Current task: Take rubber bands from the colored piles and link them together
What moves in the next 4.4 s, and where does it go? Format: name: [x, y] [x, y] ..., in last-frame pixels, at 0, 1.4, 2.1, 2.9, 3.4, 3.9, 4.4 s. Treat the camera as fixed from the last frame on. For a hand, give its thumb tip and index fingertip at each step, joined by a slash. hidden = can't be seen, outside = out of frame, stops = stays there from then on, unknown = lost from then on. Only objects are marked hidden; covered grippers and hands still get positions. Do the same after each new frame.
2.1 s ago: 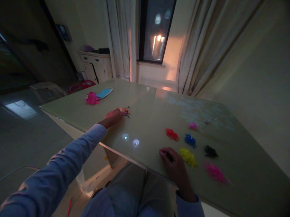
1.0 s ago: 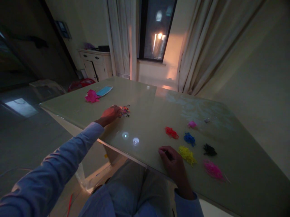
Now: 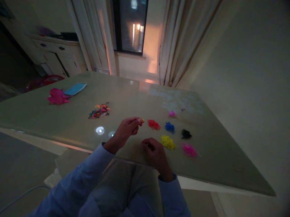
yellow rubber band: hidden hidden hidden hidden [109, 106] [125, 114] [159, 133]
left hand: [144, 120]/[143, 125] [159, 131]/[161, 131] [127, 130]/[129, 130] [125, 133]/[129, 133] [126, 133]/[129, 135] [126, 130]/[129, 130] [126, 129]/[128, 129]
right hand: [144, 144]/[142, 145] [145, 143]/[143, 144] [141, 140]/[140, 141] [111, 109]/[110, 111] [111, 107]/[110, 109] [124, 116]/[126, 118] [159, 136]/[159, 137]

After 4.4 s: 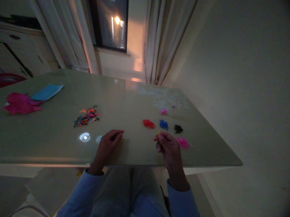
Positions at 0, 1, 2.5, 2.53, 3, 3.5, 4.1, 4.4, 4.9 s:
yellow rubber band: [158, 133] [169, 140] hidden hidden hidden hidden hidden hidden hidden
black rubber band: hidden hidden hidden hidden hidden hidden [123, 119] [148, 125] [169, 132]
left hand: [122, 133]/[123, 132] [123, 134]/[122, 133] [105, 126]/[108, 123] [103, 126]/[105, 122] [95, 120]/[97, 121] [96, 117]/[96, 117] [124, 124]/[125, 124] [149, 131]/[147, 131] [171, 136]/[167, 136]
right hand: [159, 135]/[158, 137] [171, 140]/[169, 140] [146, 146]/[146, 147] [146, 147]/[146, 148] [146, 148]/[145, 149] [146, 148]/[145, 150] [146, 149]/[144, 150] [147, 149]/[144, 150] [148, 150]/[144, 149]

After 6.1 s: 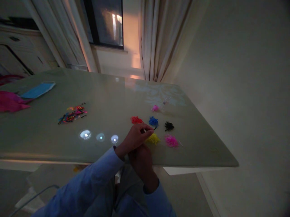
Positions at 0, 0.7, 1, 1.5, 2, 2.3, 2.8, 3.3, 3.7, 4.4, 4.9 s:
black rubber band: [155, 128] [170, 124] hidden hidden hidden hidden hidden hidden hidden hidden hidden
pink rubber band: hidden hidden hidden hidden hidden hidden hidden [89, 111] [96, 114] [124, 121] [137, 133]
left hand: [153, 131]/[153, 132] [167, 123]/[168, 126] [164, 118]/[165, 120] [109, 126]/[111, 126] [91, 130]/[95, 130] [90, 129]/[95, 130] [90, 127]/[95, 127] [90, 126]/[95, 126] [89, 126]/[94, 126] stops
right hand: [130, 148]/[128, 143] [130, 148]/[127, 148] [130, 149]/[128, 149] [130, 146]/[128, 148] [128, 143]/[127, 144] [98, 125]/[98, 123] [88, 111]/[88, 112] [92, 110]/[92, 113] [94, 112]/[96, 116] [121, 121]/[125, 127] [139, 132]/[139, 138]

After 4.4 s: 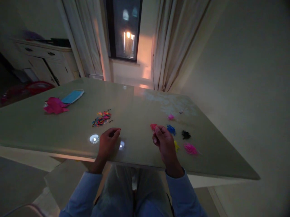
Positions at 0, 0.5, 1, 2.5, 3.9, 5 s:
pink rubber band: [156, 127] [168, 138] [173, 139] [196, 152] hidden hidden
left hand: [120, 130]/[120, 130] [120, 131]/[120, 130] [120, 130]/[119, 131] [119, 131]/[118, 131] [112, 126]/[113, 123] [107, 116]/[108, 118]
right hand: [155, 127]/[155, 132] [171, 137]/[169, 142] [176, 138]/[173, 143] [199, 150]/[196, 152] [140, 141]/[138, 143] [139, 142]/[137, 144]

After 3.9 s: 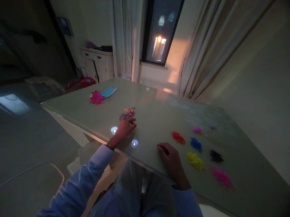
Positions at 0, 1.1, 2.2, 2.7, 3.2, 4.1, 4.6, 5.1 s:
pink rubber band: hidden hidden [212, 146] [222, 156] [233, 163] hidden hidden hidden
left hand: [135, 124]/[136, 121] [133, 114]/[133, 115] [209, 140]/[205, 142] [224, 151]/[217, 151] [236, 162]/[231, 163] [217, 163]/[222, 165] [156, 133]/[155, 132] [138, 130]/[139, 130]

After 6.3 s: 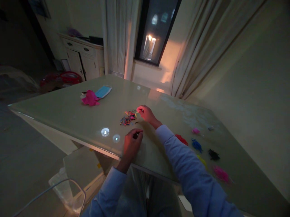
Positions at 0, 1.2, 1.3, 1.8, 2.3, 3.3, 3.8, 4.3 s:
yellow rubber band: [136, 112] [206, 151] [207, 151] [215, 158] [210, 170] hidden hidden hidden
left hand: [142, 133]/[143, 132] [142, 133]/[139, 131] [142, 133]/[140, 131] [142, 134]/[139, 131] [143, 135]/[140, 133] [142, 134]/[140, 133] [142, 128]/[141, 126] [137, 118]/[136, 119]
right hand: [138, 110]/[136, 112] [209, 154]/[206, 151] [210, 155]/[207, 152] [216, 162]/[214, 161] [215, 170]/[213, 169] [189, 164]/[187, 163] [176, 162]/[173, 162] [176, 162]/[174, 163]

